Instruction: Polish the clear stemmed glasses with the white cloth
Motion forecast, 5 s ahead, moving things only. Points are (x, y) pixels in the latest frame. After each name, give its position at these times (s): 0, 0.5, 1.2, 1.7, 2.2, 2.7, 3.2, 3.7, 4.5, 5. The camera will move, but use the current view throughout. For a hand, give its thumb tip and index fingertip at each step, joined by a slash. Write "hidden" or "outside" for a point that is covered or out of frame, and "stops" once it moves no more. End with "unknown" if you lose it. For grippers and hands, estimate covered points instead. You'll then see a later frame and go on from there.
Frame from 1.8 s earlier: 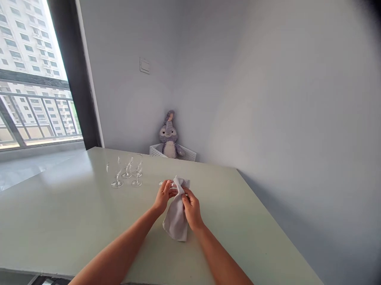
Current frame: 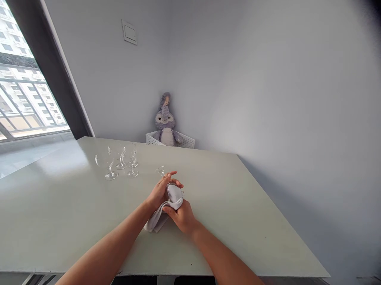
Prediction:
white cloth: (167, 206) (177, 210) (173, 200) (167, 194) (183, 206) (179, 201) (164, 227) stops
clear stemmed glass: (171, 185) (175, 183) (163, 179) (164, 183) (167, 189) (166, 189) (164, 183) (179, 189) (233, 162) (231, 163)
left hand: (171, 175)/(177, 172) (175, 179)/(181, 177) (157, 169)/(165, 176) (166, 176)/(169, 185) (167, 186)/(176, 188) (170, 185)/(172, 174) (170, 181)/(173, 173) (183, 197)/(189, 191) (171, 182)/(173, 175) (167, 180)/(166, 172)
right hand: (167, 206)/(168, 208) (187, 185)/(179, 189) (181, 199)/(171, 187) (165, 206)/(165, 188) (189, 183)/(178, 187) (188, 184)/(170, 187) (185, 189)/(183, 196) (183, 188)/(178, 192) (227, 164)/(227, 164) (229, 169)/(232, 167)

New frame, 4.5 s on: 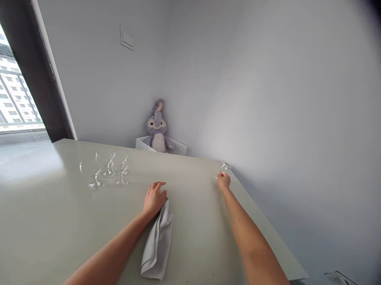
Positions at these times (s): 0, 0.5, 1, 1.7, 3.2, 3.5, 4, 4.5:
white cloth: (158, 241) (158, 241) (158, 241) (157, 244) (171, 211) (171, 211) (173, 217) (177, 214)
clear stemmed glass: (121, 173) (121, 173) (119, 176) (130, 173) (169, 191) (169, 193) (170, 191) (172, 192)
left hand: (163, 191)/(166, 184) (160, 190)/(158, 180) (116, 179)/(111, 177) (122, 175)/(131, 174) (166, 187)/(168, 185) (170, 189)/(171, 188) (174, 194)/(176, 184) (173, 192)/(177, 185)
right hand: (218, 172)/(218, 172) (220, 177)/(222, 175) (183, 192)/(182, 195) (169, 206)/(175, 215) (177, 203)/(172, 196) (173, 206)/(174, 189) (179, 198)/(172, 194) (182, 195)/(175, 199)

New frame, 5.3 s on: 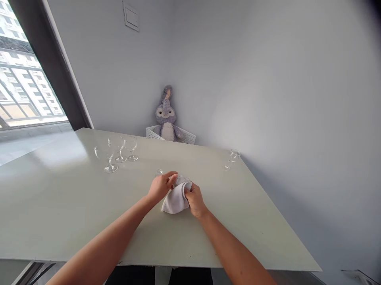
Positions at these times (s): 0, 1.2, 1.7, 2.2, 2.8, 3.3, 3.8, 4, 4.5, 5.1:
white cloth: (177, 197) (179, 195) (197, 177) (194, 183) (183, 188) (181, 193) (176, 191) (171, 194) (168, 208) (168, 208)
clear stemmed glass: (174, 179) (176, 181) (176, 172) (189, 189) (189, 173) (174, 176) (167, 174) (153, 169) (172, 179) (219, 163)
left hand: (177, 176)/(179, 173) (176, 183)/(178, 181) (172, 178)/(167, 183) (185, 192)/(180, 191) (183, 187)/(186, 176) (178, 175)/(178, 172) (175, 173)/(168, 167) (163, 166)/(153, 163) (182, 184)/(172, 169) (182, 182)/(179, 171)
right hand: (182, 187)/(180, 184) (184, 190)/(180, 184) (199, 179)/(197, 169) (198, 176)/(194, 182) (186, 179)/(181, 180) (182, 183)/(176, 186) (181, 191)/(176, 185) (175, 200)/(168, 194) (179, 187)/(177, 186) (213, 167)/(211, 168)

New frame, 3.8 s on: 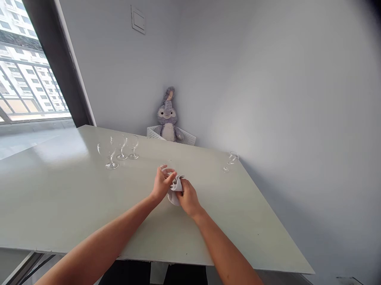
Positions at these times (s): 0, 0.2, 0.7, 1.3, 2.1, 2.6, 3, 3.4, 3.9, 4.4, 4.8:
white cloth: (175, 190) (170, 193) (166, 206) (166, 206) (166, 206) (166, 206) (166, 206) (163, 203) (180, 187) (189, 178) (177, 189)
clear stemmed glass: (167, 173) (154, 167) (173, 177) (218, 165) (221, 162) stops
clear stemmed glass: (133, 148) (133, 148) (133, 148) (133, 148) (133, 148) (134, 150) (140, 154) (154, 161) (161, 160) (172, 166) (173, 174)
left hand: (175, 172)/(168, 166) (163, 165)/(154, 162) (181, 183)/(172, 168) (181, 181)/(179, 171) (158, 166)/(155, 162) (125, 149)/(131, 150) (136, 155)/(140, 154) (148, 161)/(152, 162) (155, 161)/(159, 162) (165, 165)/(168, 164) (175, 173)/(176, 169)
right hand: (180, 190)/(175, 184) (173, 198)/(167, 192) (178, 186)/(176, 185) (212, 169)/(210, 169) (218, 172)/(219, 169) (194, 181)/(192, 179) (187, 182)/(184, 187) (153, 219)/(160, 209) (188, 183)/(186, 183) (191, 171)/(188, 169) (177, 184)/(175, 174)

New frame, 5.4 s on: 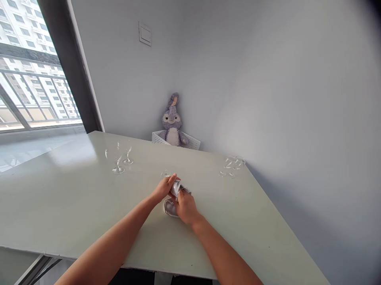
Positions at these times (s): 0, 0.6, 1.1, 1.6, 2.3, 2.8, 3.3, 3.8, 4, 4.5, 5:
white cloth: (173, 201) (173, 205) (173, 200) (181, 182) (181, 190) (199, 184) (193, 178) (181, 186) (180, 201) (183, 207) (183, 207)
clear stemmed glass: (174, 183) (178, 181) (174, 181) (167, 178) (174, 184) (193, 177) (190, 178) (184, 173) (179, 171) (193, 181) (207, 174)
left hand: (177, 174)/(182, 177) (179, 178)/(181, 171) (174, 173)/(179, 173) (166, 170)/(169, 170) (172, 179)/(178, 172) (178, 181)/(181, 171) (182, 187)/(182, 194) (181, 187)/(183, 185) (175, 180)/(178, 177) (181, 187)/(184, 190) (189, 194)/(188, 179)
right hand: (173, 197)/(173, 189) (182, 187)/(179, 184) (175, 198)/(169, 187) (176, 196)/(174, 183) (188, 181)/(181, 182) (196, 180)/(201, 172) (196, 179)/(192, 173) (176, 192)/(175, 180) (182, 188)/(180, 194) (186, 187)/(184, 181) (197, 177)/(198, 175)

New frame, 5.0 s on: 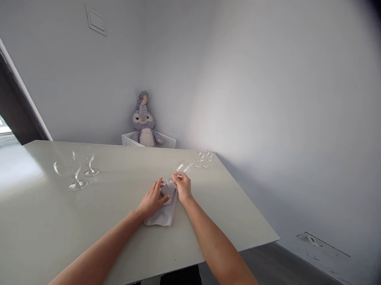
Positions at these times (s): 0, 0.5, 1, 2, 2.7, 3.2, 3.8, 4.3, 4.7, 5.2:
white cloth: (163, 207) (164, 207) (162, 203) (170, 197) (174, 191) (159, 211) (153, 213) (158, 208) (157, 209) (161, 206)
clear stemmed glass: (182, 171) (193, 163) stops
clear stemmed glass: (70, 171) (70, 171) (70, 171) (72, 174) (148, 175) (155, 185) (153, 187) (158, 184) stops
left hand: (167, 195)/(165, 180) (168, 206)/(171, 188) (159, 190)/(161, 188) (63, 181)/(70, 179) (144, 174)/(147, 174) (159, 183)/(162, 180) (154, 179)/(161, 179) (158, 183)/(160, 174) (158, 184)/(161, 175) (161, 187)/(163, 175)
right hand: (174, 175)/(174, 174) (190, 165)/(191, 164) (184, 172)/(185, 173) (173, 182)/(173, 182) (175, 183)/(175, 179) (159, 196)/(156, 188) (155, 199)/(155, 197) (165, 186)/(162, 185) (167, 185)/(162, 187) (169, 183)/(162, 184)

